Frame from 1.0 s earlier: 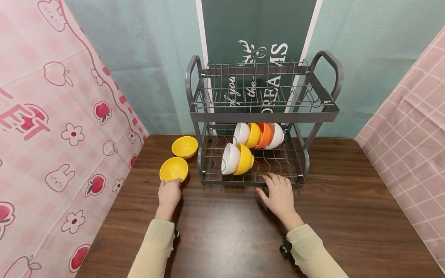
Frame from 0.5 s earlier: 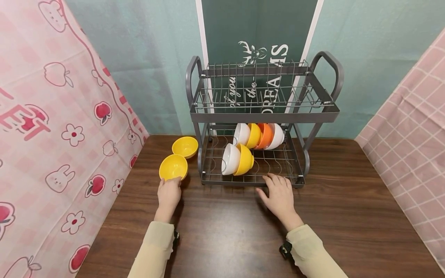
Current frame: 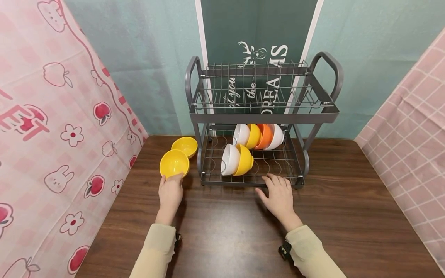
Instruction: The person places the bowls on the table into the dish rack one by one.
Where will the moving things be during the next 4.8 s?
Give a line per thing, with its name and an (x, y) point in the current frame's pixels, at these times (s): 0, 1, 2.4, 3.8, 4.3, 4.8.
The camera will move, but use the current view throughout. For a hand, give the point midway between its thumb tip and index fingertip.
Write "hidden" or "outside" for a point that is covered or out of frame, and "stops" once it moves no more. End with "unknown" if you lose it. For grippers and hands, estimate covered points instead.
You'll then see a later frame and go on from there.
yellow plastic bowl: (175, 164) (182, 155) (220, 160) (237, 171) (240, 173) (240, 174)
left hand: (185, 179) (194, 171) (231, 177) (250, 189) (252, 192) (253, 194)
right hand: (265, 185) (265, 184) (254, 173) (254, 177) stops

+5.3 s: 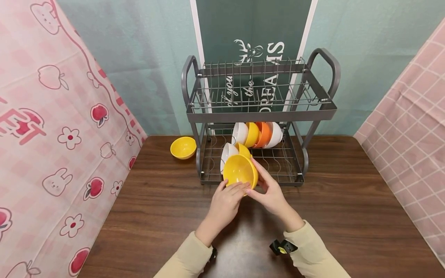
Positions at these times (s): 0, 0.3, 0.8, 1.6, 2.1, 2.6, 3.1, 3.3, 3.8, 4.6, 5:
yellow plastic bowl: (241, 173) (241, 171) (249, 168) (262, 157) (267, 156) (267, 159) (262, 161) (261, 161) (259, 160) (256, 158) (255, 158)
left hand: (252, 192) (250, 191) (239, 183) (232, 185) stops
right hand: (254, 176) (255, 175) (263, 170) (274, 161) (278, 159) (275, 161) (269, 162) (267, 162) (265, 161) (258, 160) (257, 161)

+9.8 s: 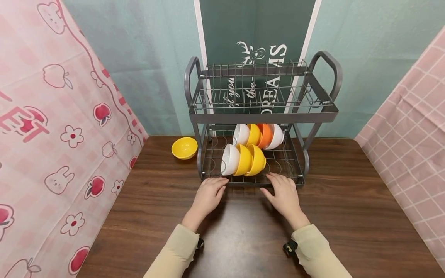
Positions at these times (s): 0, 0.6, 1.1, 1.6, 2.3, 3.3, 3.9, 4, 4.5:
yellow plastic bowl: (184, 148) (184, 148) (184, 148) (184, 148) (184, 148) (180, 148) (175, 145) stops
left hand: (231, 184) (199, 166) (192, 157) (191, 157) (188, 161) (184, 161) stops

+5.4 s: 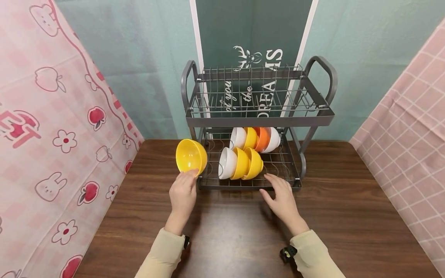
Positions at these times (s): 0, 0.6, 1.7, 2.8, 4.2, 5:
yellow plastic bowl: (191, 158) (218, 160) (245, 179) (257, 182) (276, 170) (271, 168)
left hand: (201, 175) (227, 178) (251, 198) (244, 194) (238, 192) (238, 192)
right hand: (267, 185) (256, 184) (258, 185) (267, 186) (281, 174) (275, 171)

